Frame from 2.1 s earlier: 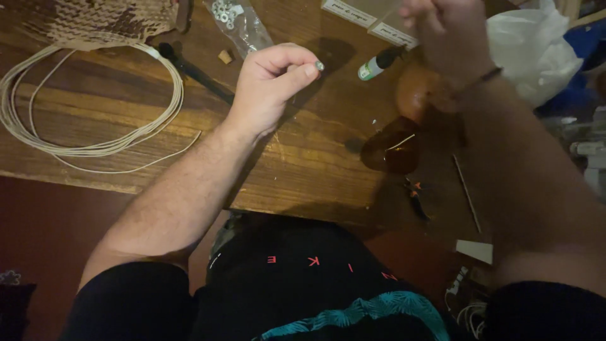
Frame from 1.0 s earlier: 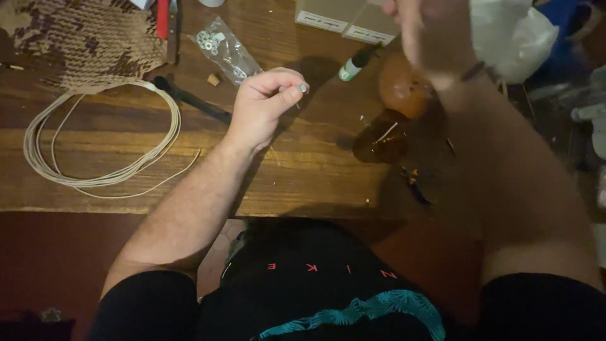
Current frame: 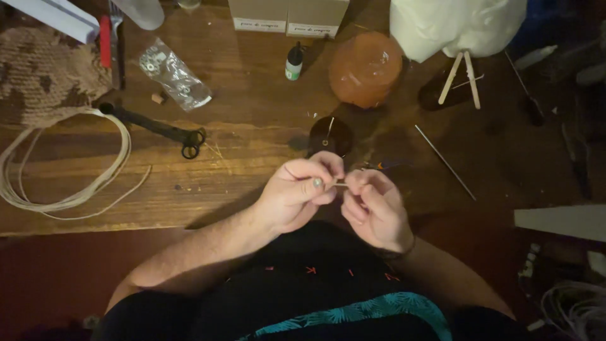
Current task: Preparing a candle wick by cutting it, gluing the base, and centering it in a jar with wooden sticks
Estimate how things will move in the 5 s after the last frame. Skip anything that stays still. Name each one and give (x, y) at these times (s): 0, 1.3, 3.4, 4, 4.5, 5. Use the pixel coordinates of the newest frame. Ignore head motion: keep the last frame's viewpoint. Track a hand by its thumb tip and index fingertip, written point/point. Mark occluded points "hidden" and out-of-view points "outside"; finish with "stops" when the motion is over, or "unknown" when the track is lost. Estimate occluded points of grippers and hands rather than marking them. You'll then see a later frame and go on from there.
short wick with metal base: (334, 184) (328, 144) stops
metal straw: (446, 162) (446, 162) (446, 120) (425, 124) (425, 125) (410, 128)
left hand: (325, 184)/(332, 179) (282, 181)/(297, 175) (312, 135)/(315, 129) (315, 141)/(315, 131) (317, 144)/(320, 138) (323, 152)/(325, 141)
right hand: (360, 187)/(359, 185) (343, 133)/(338, 133) (431, 126)/(430, 119) (388, 127)/(401, 118) (383, 130)/(395, 123) (377, 133)/(381, 127)

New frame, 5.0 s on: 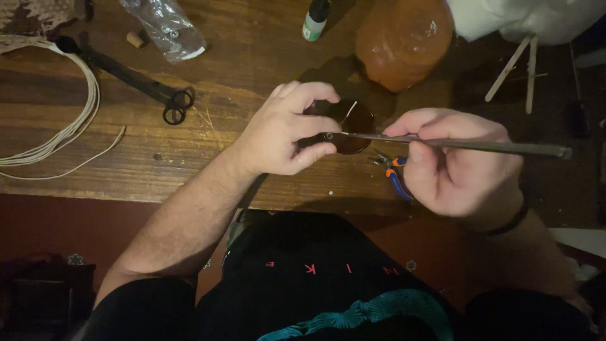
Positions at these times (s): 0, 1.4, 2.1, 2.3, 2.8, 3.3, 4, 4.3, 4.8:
metal straw: (454, 143) (384, 130) (383, 128) (382, 127) (384, 129) (434, 140) (481, 49) (480, 50) (481, 45)
left hand: (334, 147)/(338, 132) (329, 161)/(335, 96) (329, 161)/(335, 97) (329, 161)/(334, 97) (327, 160)/(334, 96) (326, 163)/(334, 96) (335, 167)/(344, 108) stops
right hand: (412, 145)/(418, 136) (360, 142)/(361, 130) (359, 139)/(360, 127) (361, 138)/(361, 125) (361, 143)/(362, 127) (490, 170)/(450, 146) (444, 68)/(446, 55) (437, 68)/(423, 68) (442, 62)/(441, 54)

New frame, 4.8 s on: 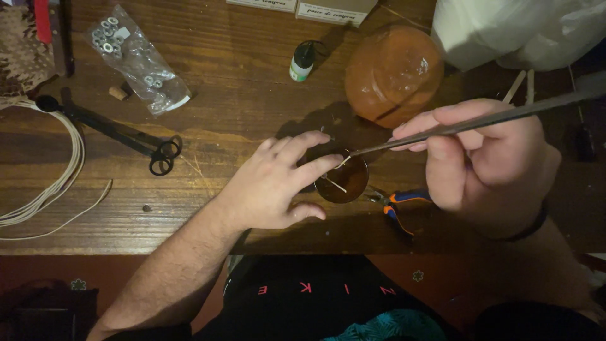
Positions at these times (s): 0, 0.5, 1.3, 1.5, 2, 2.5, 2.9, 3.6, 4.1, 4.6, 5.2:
metal straw: (473, 124) (473, 123) (380, 183) (376, 184) (377, 185) (380, 184) (384, 183) (455, 183) (453, 171) (468, 160) (468, 160)
left hand: (327, 218)/(337, 157) (326, 218)/(338, 160) (332, 217)/(334, 151) (334, 212)/(335, 150) (333, 202)/(336, 149) (333, 202)/(336, 149) (333, 206)/(336, 149) (324, 214)/(314, 172) (315, 291)/(321, 288) (452, 289)/(447, 280) (558, 249)/(546, 213)
right hand: (434, 125)/(433, 116) (431, 134)/(407, 132) (363, 182)/(364, 172) (361, 182)/(360, 173) (360, 183)/(361, 178) (363, 180)/(358, 173) (366, 180)/(360, 173) (461, 218)/(458, 197) (454, 195)/(468, 179) outside outside

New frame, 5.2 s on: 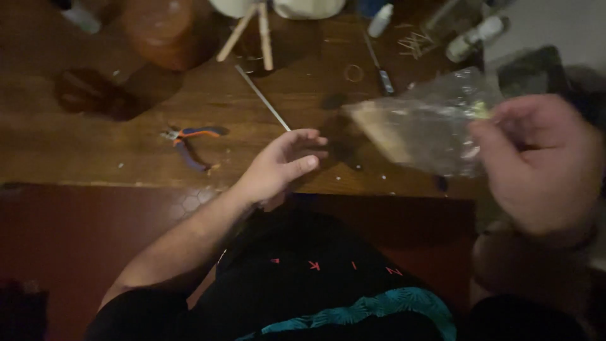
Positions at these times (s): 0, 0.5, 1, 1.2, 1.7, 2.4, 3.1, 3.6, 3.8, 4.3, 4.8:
clear plastic bag of wooden sticks: (421, 125) (299, 129) (259, 134) (257, 145) (237, 146) (246, 144) (256, 138) (262, 137) (264, 136) (274, 131) (313, 157)
wooden craft stick with hole: hidden hidden hidden hidden hidden hidden hidden hidden hidden (287, 109) (409, 109)
left hand: (314, 163)/(318, 136) (258, 164)/(256, 148) (222, 164)/(214, 145) (209, 167)/(203, 149) (193, 157)/(192, 143) (192, 147)/(197, 142) (214, 148)/(211, 129) (231, 147)/(221, 131) (235, 147)/(225, 130) (228, 142)/(219, 126) (276, 164)/(276, 148)
right hand: (475, 119)/(487, 119) (345, 118)/(357, 113) (305, 139)/(306, 113) (282, 146)/(289, 140) (237, 179)/(228, 168) (212, 144)/(205, 139) (239, 134)/(200, 139) (247, 133)/(207, 147) (248, 131)/(212, 144) (303, 137)/(296, 126) (341, 185)/(366, 188)

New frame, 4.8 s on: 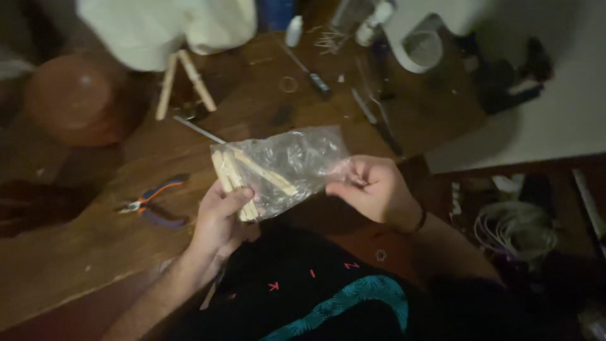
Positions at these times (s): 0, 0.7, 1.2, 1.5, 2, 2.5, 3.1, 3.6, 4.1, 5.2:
clear plastic bag of wooden sticks: (279, 170) (446, 96) (446, 96) (446, 96) (446, 96) (446, 96) (446, 96) hidden hidden hidden
wooden craft stick with hole: (353, 101) (503, 48) (245, 182) (124, 233) outside (53, 271) (114, 233) (123, 195) (132, 193) (131, 189)
wooden craft stick with hole: hidden (499, 51) (243, 187) (126, 232) (11, 283) outside outside stops
blue and orange pliers: (150, 204) (150, 204) (150, 204) (150, 204) (150, 204) (150, 204) (155, 205) (185, 200) stops
left hand: (254, 193)/(246, 179) (283, 201)/(286, 185) (238, 213)/(220, 183) (121, 235)/(117, 235) outside outside (97, 256)/(99, 251) (119, 219)/(119, 210) (127, 217)/(127, 208) (128, 214)/(130, 201)
right hand: (325, 189)/(348, 183) (488, 63)/(503, 60) (262, 194)/(261, 201) (149, 239)/(153, 225) (25, 281)/(25, 275) (80, 273)/(73, 271) (137, 244)/(130, 199) (179, 218)/(150, 192) (177, 204)/(150, 187) (171, 198)/(162, 203)

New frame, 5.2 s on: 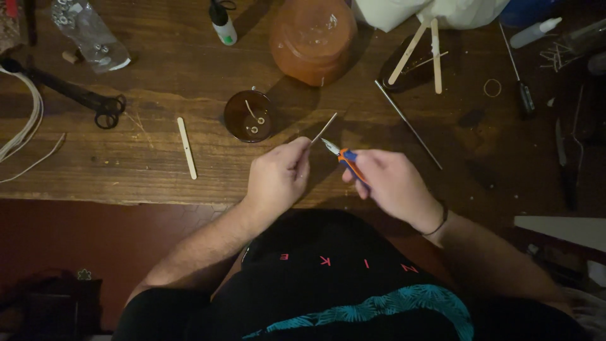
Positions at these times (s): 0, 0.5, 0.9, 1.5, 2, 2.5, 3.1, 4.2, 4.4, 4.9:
wooden craft stick with hole: (319, 134) (322, 131) (332, 136) (326, 172) (257, 108) (250, 98) (250, 103) (258, 104) stops
blue and orange pliers: (347, 158) (368, 160) (357, 161) (367, 146) hidden hidden hidden hidden hidden hidden
left hand: (307, 155)/(313, 144) (306, 148)/(313, 144) (315, 151)/(324, 153) (300, 178)/(306, 182) (219, 117)/(217, 109) (209, 100)/(210, 96) (210, 102)/(210, 94) (260, 114)/(251, 101) stops
right hand: (359, 159)/(346, 159) (371, 169)/(360, 151) (355, 169)/(354, 144) (357, 158)/(365, 136) (305, 101)/(299, 98) (292, 93)/(287, 91) (292, 99)/(287, 98) (290, 101)/(286, 99) (290, 102)/(285, 101) (289, 105)/(285, 104)

